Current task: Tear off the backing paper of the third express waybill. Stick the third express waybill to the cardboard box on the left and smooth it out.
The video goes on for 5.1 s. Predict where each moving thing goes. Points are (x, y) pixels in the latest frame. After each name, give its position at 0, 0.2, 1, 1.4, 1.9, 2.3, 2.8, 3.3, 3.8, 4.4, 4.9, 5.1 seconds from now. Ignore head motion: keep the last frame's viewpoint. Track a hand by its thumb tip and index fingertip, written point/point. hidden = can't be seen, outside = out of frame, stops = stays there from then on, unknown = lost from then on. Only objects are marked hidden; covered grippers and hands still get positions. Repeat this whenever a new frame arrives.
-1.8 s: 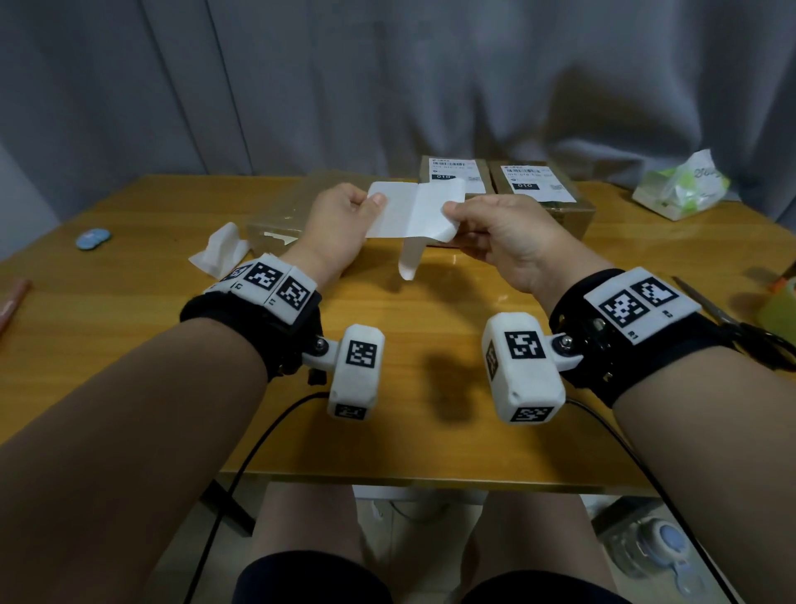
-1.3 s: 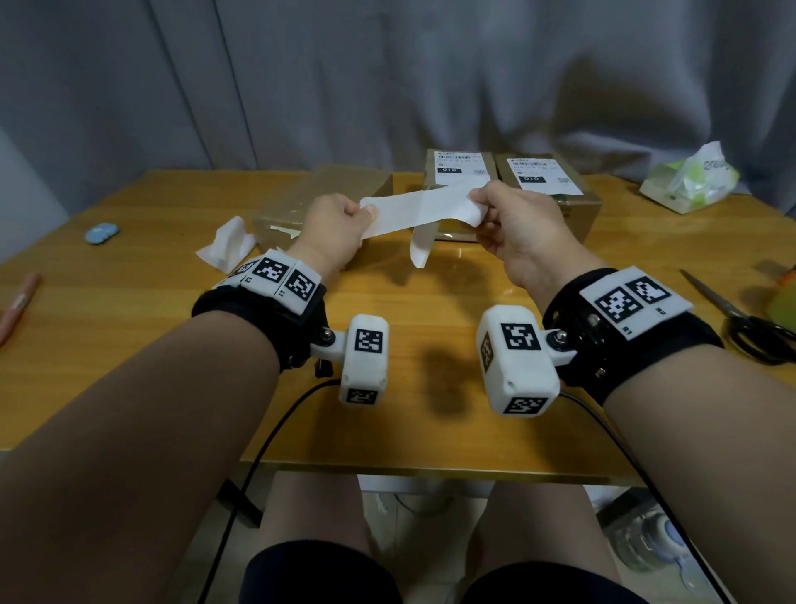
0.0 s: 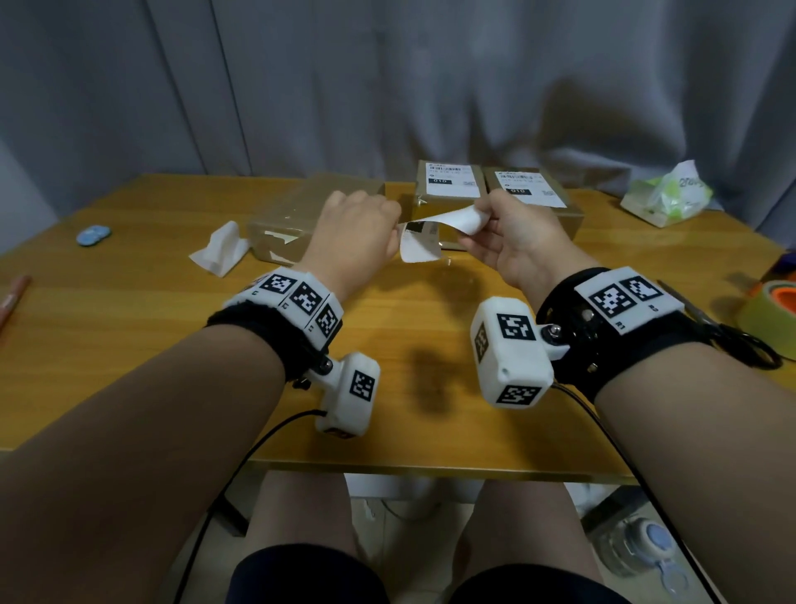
white express waybill label: (453, 222) (455, 224) (457, 214) (464, 193) (457, 186) (519, 163) (451, 189) (427, 171) (446, 176) (471, 187) (452, 185) (447, 173)
white backing paper strip: (419, 245) (414, 244) (389, 230) (387, 202) (366, 207) (328, 220) (286, 286) (313, 322) stops
flat brown cardboard box: (300, 215) (300, 215) (300, 215) (300, 215) (300, 215) (300, 215) (300, 215) (300, 215) (347, 213) (410, 265) (409, 282) (409, 282)
left hand: (394, 216)/(389, 227) (384, 224)/(379, 229) (355, 223)/(354, 232) (357, 192)/(348, 180) (332, 191)/(334, 185) (300, 212)/(296, 202) (258, 266)/(266, 274) (343, 206)/(288, 177) (373, 221)/(346, 219) (409, 241)/(380, 215) (428, 200)/(406, 186) (437, 197)/(415, 168)
right hand: (473, 204)/(475, 204) (478, 208)/(480, 207) (493, 195)/(498, 193) (505, 178)/(509, 178) (493, 168)/(497, 165) (537, 149)/(540, 151) (465, 167)/(461, 168) (442, 157)/(440, 155) (460, 163)/(453, 163) (486, 169)/(485, 146) (467, 163)/(464, 153) (459, 161)/(456, 153)

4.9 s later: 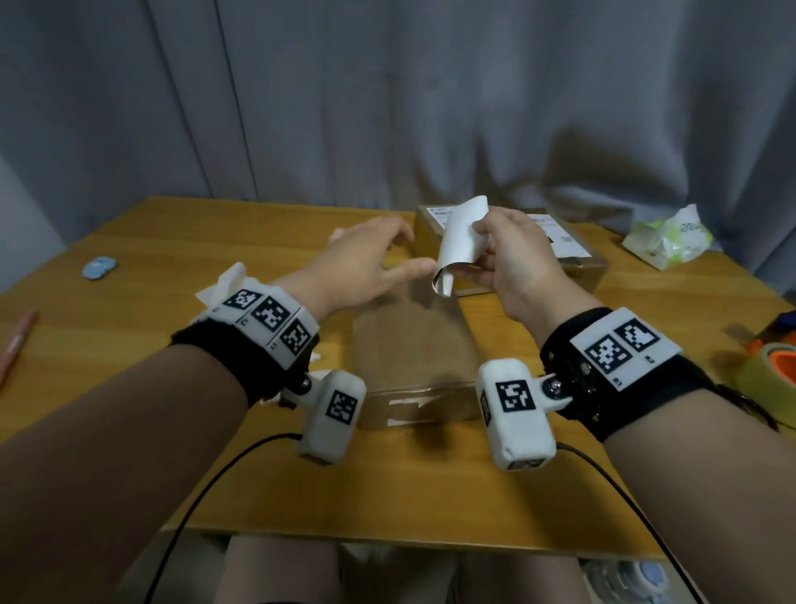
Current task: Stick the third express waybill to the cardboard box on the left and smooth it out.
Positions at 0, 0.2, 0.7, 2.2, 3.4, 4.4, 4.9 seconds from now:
white express waybill label: (460, 242) (456, 230) (441, 232) (414, 261) (406, 288) (410, 294) (410, 297)
left hand: (437, 261)/(415, 239) (447, 263)/(425, 228) (422, 215)/(422, 213) (377, 255)/(388, 248) (385, 284)/(370, 263) (398, 296)/(376, 272) (396, 297)/(374, 275)
right hand: (476, 223)/(473, 211) (469, 220)/(466, 211) (470, 201)/(464, 202) (416, 267)/(422, 245) (414, 303)/(410, 263) (415, 297)/(418, 272) (416, 298)/(422, 276)

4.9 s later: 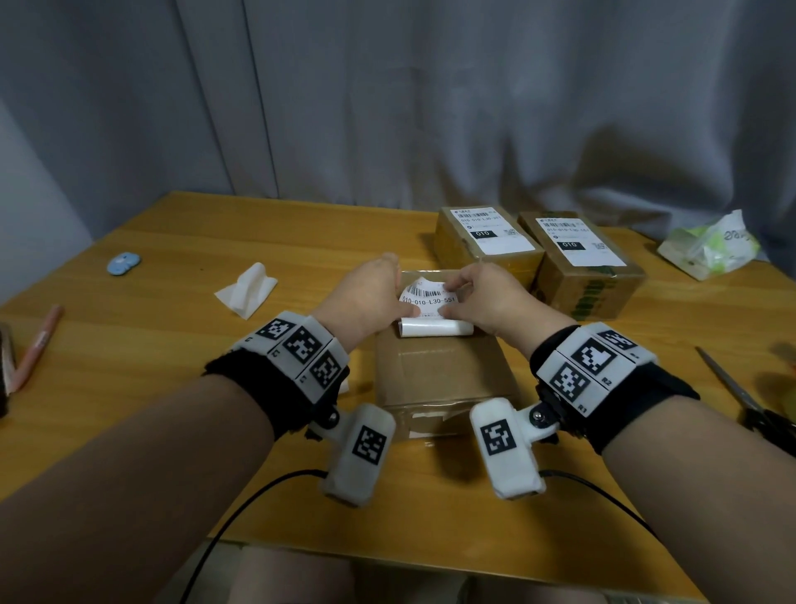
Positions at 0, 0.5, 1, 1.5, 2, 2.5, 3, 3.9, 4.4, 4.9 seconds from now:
left hand: (417, 307)/(395, 285) (407, 303)/(364, 287) (410, 303)/(370, 279) (415, 302)/(380, 266) (413, 300)/(381, 265) (412, 324)/(420, 292) (406, 299)/(407, 280) (434, 305)/(444, 281) (432, 309)/(436, 278) (418, 300)/(424, 278)
right hand: (437, 308)/(445, 285) (452, 311)/(472, 301) (446, 310)/(462, 301) (444, 286)/(407, 306) (442, 286)/(416, 306) (452, 280)/(431, 292) (442, 291)/(442, 308) (440, 272)/(441, 277) (452, 273)/(448, 278) (426, 303)/(437, 293)

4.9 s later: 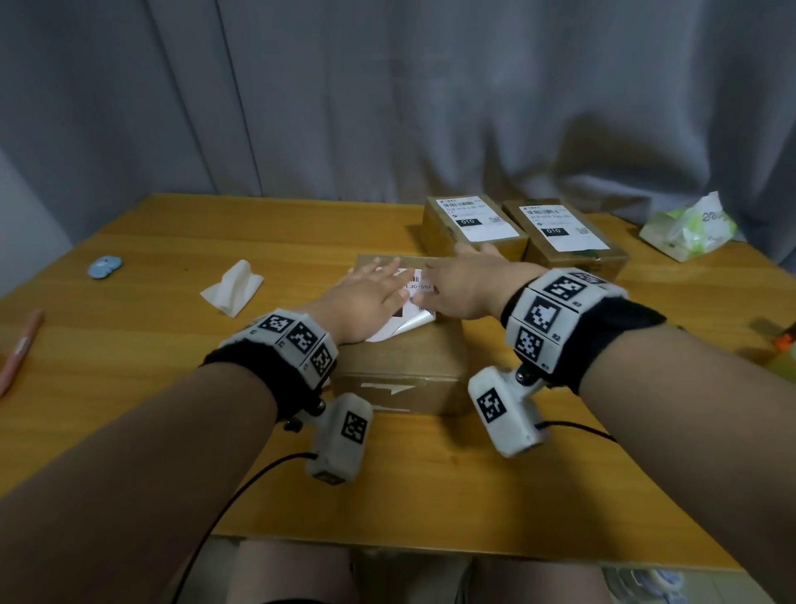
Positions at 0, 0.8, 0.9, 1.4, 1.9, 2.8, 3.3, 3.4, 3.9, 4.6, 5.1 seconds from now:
white express waybill label: (408, 308) (405, 306) (403, 306) (404, 304) (410, 309) (396, 308) (401, 309) (396, 308) (399, 310) (398, 306) (378, 284)
flat brown cardboard box: (402, 338) (402, 338) (402, 338) (402, 338) (402, 338) (402, 338) (402, 338) (402, 338) (402, 338) (402, 338) (381, 318)
left hand: (405, 290)/(410, 269) (407, 302)/(398, 268) (412, 316)/(395, 270) (463, 366)/(450, 311) (417, 328)/(408, 291) (409, 319)/(383, 270) (400, 302)/(389, 272) (403, 311)/(396, 278) (369, 343)/(372, 290) (412, 334)/(376, 267) (359, 287)/(340, 259)
right hand: (412, 293)/(424, 283) (405, 338)/(416, 280) (406, 340)/(418, 279) (430, 265)/(430, 291) (429, 314)/(426, 284) (405, 300)/(404, 274) (404, 308)/(407, 271) (396, 307)/(396, 277) (420, 354)/(423, 290) (400, 319)/(414, 271) (408, 295)/(414, 266)

